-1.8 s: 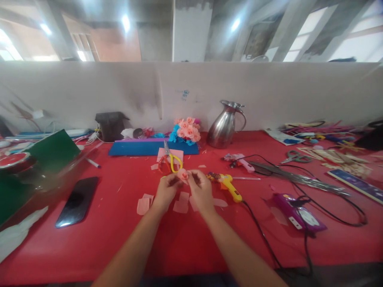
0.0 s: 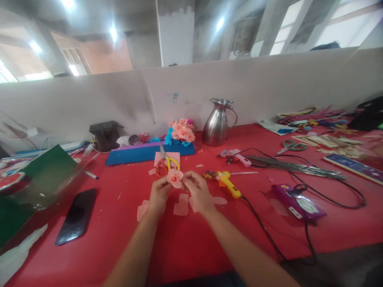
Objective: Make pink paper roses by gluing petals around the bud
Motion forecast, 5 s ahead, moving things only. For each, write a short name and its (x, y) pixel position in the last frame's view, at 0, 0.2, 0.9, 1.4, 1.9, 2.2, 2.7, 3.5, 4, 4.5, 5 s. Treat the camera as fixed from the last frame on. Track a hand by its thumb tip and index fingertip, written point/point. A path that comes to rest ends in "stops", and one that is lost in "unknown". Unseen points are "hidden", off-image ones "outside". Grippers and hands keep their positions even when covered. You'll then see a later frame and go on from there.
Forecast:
pink paper rose: (175, 179) (175, 179) (175, 177) (180, 181) (185, 188) (185, 188) (181, 177) (183, 179) (181, 178) (180, 178) (177, 178)
left hand: (177, 182)/(180, 179) (177, 182)/(180, 180) (175, 181)/(176, 177) (181, 185)/(184, 179) (187, 191)/(191, 185) (187, 192)/(192, 186) (178, 181)/(181, 180) (177, 181)/(181, 179) (177, 180)/(177, 176) (176, 181)/(175, 177) (174, 179)/(172, 175)
right hand: (183, 178)/(184, 182) (184, 178)/(185, 182) (178, 182)/(178, 188) (193, 172)/(188, 180) (188, 176)/(188, 180) (188, 176)/(189, 182) (191, 171)/(190, 172) (187, 173)/(188, 176) (186, 175)/(187, 179) (182, 176)/(185, 178) (181, 177)/(183, 179)

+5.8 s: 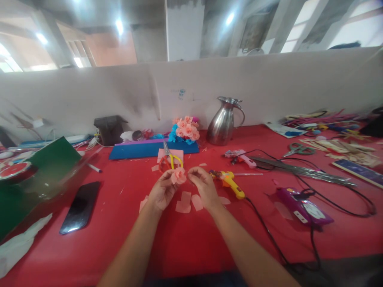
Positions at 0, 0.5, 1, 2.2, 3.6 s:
left hand: (176, 178)/(174, 171) (179, 183)/(180, 174) (177, 181)/(180, 173) (176, 182)/(177, 175) (178, 174)/(183, 174)

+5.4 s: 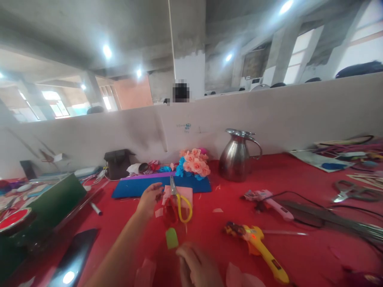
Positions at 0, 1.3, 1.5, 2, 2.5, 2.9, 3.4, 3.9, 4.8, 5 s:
pink paper petal: outside outside outside (223, 273) (166, 246) (162, 254) (167, 250) (176, 243) (180, 249) (177, 243)
thin wooden toothpick: hidden hidden hidden hidden hidden (176, 242) (178, 237) (179, 230) (185, 235) (189, 231)
left hand: (163, 189)/(162, 184) outside/(145, 262) outside/(157, 263) (122, 237)/(121, 238) (132, 229)/(134, 227) (169, 239)/(169, 242) (169, 239)/(169, 238) (170, 241)/(174, 228) (180, 247)/(178, 247) (176, 242)/(175, 243)
right hand: (188, 259)/(177, 257) outside outside (242, 274)/(241, 271) (175, 241)/(179, 242) (178, 245)/(178, 248) (177, 241)/(178, 240) (184, 235)/(187, 236) (184, 238)/(182, 245) (193, 238)/(190, 237)

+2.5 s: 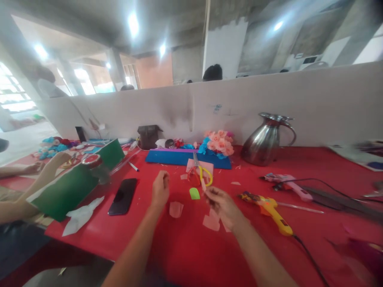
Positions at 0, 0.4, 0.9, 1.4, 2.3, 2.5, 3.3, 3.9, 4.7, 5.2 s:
pink paper petal: (203, 186) (201, 188) (203, 190) (208, 188) (209, 192) (206, 189) (208, 195) (211, 200) (216, 201) (215, 202)
yellow hot glue gun: (269, 208) (269, 208) (269, 208) (269, 208) (269, 208) (269, 208) (269, 208) (269, 208) (260, 194) (249, 204)
thin wooden toothpick: hidden (206, 190) (207, 189) (208, 185) (212, 189) (216, 186) hidden hidden (240, 239) (240, 239)
left hand: (170, 180)/(172, 178) (204, 185)/(201, 189) (200, 188)/(199, 189) (201, 190)/(203, 184) (208, 194)/(205, 197) (205, 192)/(202, 195) (206, 198)/(204, 199) (209, 201)/(208, 204) stops
right hand: (206, 190)/(207, 192) (208, 192)/(206, 195) (207, 190)/(206, 192) (212, 188)/(213, 190) (211, 190)/(209, 194) (219, 191)/(216, 191) (219, 226)/(220, 210) (228, 232)/(225, 217) (256, 192)/(255, 191) (243, 209)/(244, 204)

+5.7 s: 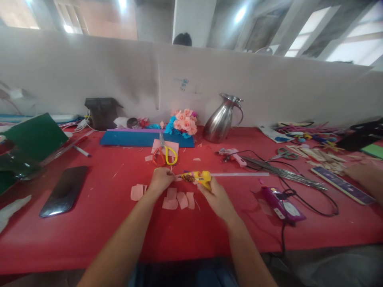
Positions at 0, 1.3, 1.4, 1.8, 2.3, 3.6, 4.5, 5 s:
pink paper petal: (178, 178) (178, 177) (178, 177) (178, 177) (179, 177) (182, 166) stops
yellow hot glue gun: (202, 179) (197, 178) (198, 179) (198, 180) (197, 177) (228, 168) (231, 172) (231, 172)
left hand: (175, 178)/(174, 179) (177, 177)/(175, 179) (177, 177)/(175, 179) (176, 177)/(174, 178) (174, 177)/(174, 178) (178, 167)/(176, 169) (173, 161)/(173, 159) (179, 170)/(177, 166)
right hand: (199, 184)/(201, 181) (195, 184)/(200, 181) (196, 184)/(201, 182) (197, 186)/(202, 185) (195, 183)/(200, 180) (227, 170)/(231, 172) (187, 162)/(184, 164) (186, 163)/(181, 167)

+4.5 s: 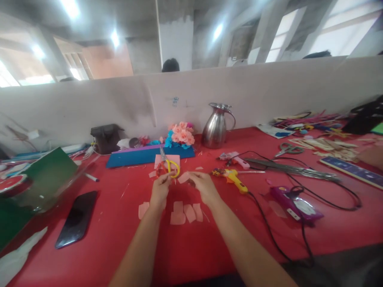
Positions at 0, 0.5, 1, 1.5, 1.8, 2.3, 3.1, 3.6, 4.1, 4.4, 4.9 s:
left hand: (174, 175)/(174, 172) (181, 183)/(179, 179) (180, 182)/(179, 183) (180, 182)/(178, 184) (181, 182)/(178, 185) (180, 181)/(178, 184) (179, 179)/(178, 182) (180, 181)/(179, 183) (180, 183)/(175, 185) (179, 179)/(177, 182) (180, 181)/(179, 184)

